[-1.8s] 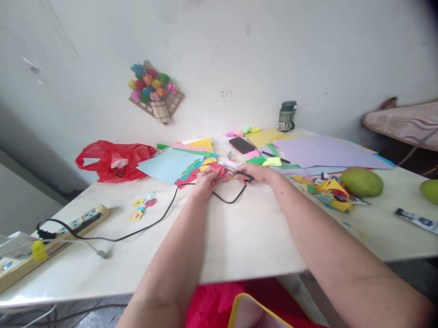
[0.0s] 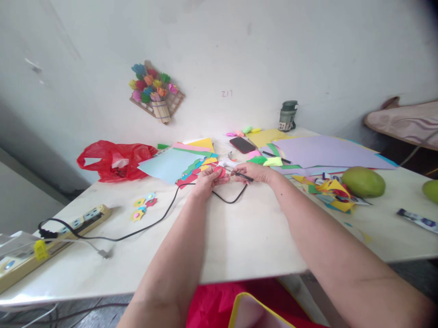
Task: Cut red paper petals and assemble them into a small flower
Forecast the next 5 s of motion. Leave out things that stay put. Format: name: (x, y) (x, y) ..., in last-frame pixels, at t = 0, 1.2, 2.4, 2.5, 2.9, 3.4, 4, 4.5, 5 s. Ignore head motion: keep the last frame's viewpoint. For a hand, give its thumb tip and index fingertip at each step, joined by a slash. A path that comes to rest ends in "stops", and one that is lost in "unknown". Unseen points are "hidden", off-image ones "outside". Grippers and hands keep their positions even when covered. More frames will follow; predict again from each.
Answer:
black-handled scissors: (234, 172) (235, 173) (234, 171) (235, 172) (234, 172) (236, 161) (232, 162) (231, 163) (234, 170)
small red paper piece: (219, 171) (220, 172) (221, 172) (222, 173) (223, 173) (225, 174) (227, 177) (225, 176) (223, 173)
right hand: (232, 179)/(230, 178) (233, 179)/(232, 179) (232, 179)/(233, 178) (232, 179)/(232, 178) (232, 181)/(233, 179) (235, 175)/(235, 168) (232, 176)/(231, 167) (232, 176)/(230, 168) (234, 177)/(236, 178)

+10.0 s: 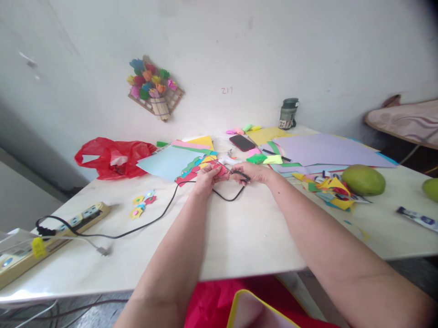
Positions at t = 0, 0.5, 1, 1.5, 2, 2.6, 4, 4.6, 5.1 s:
black-handled scissors: (232, 170) (233, 171) (233, 171) (233, 171) (233, 171) (236, 161) (235, 166) (237, 170) (237, 170)
right hand: (230, 180)/(231, 178) (235, 176)/(235, 179) (236, 176)/(236, 179) (233, 177)/(236, 180) (234, 175)/(235, 179) (233, 173)/(235, 166) (232, 173)/(236, 173) (234, 179)/(238, 178) (234, 180)/(238, 179)

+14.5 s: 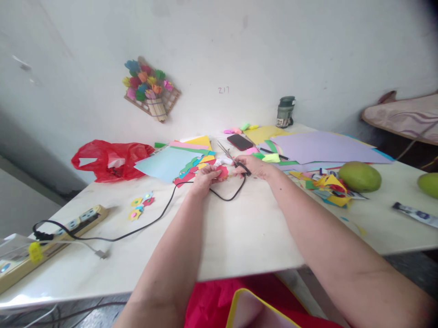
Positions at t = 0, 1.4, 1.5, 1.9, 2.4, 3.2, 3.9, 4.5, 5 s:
black-handled scissors: (233, 160) (231, 158) (232, 161) (235, 168) stops
right hand: (231, 173)/(233, 166) (227, 171)/(230, 164) (228, 171)/(232, 167) (230, 178)/(236, 177) stops

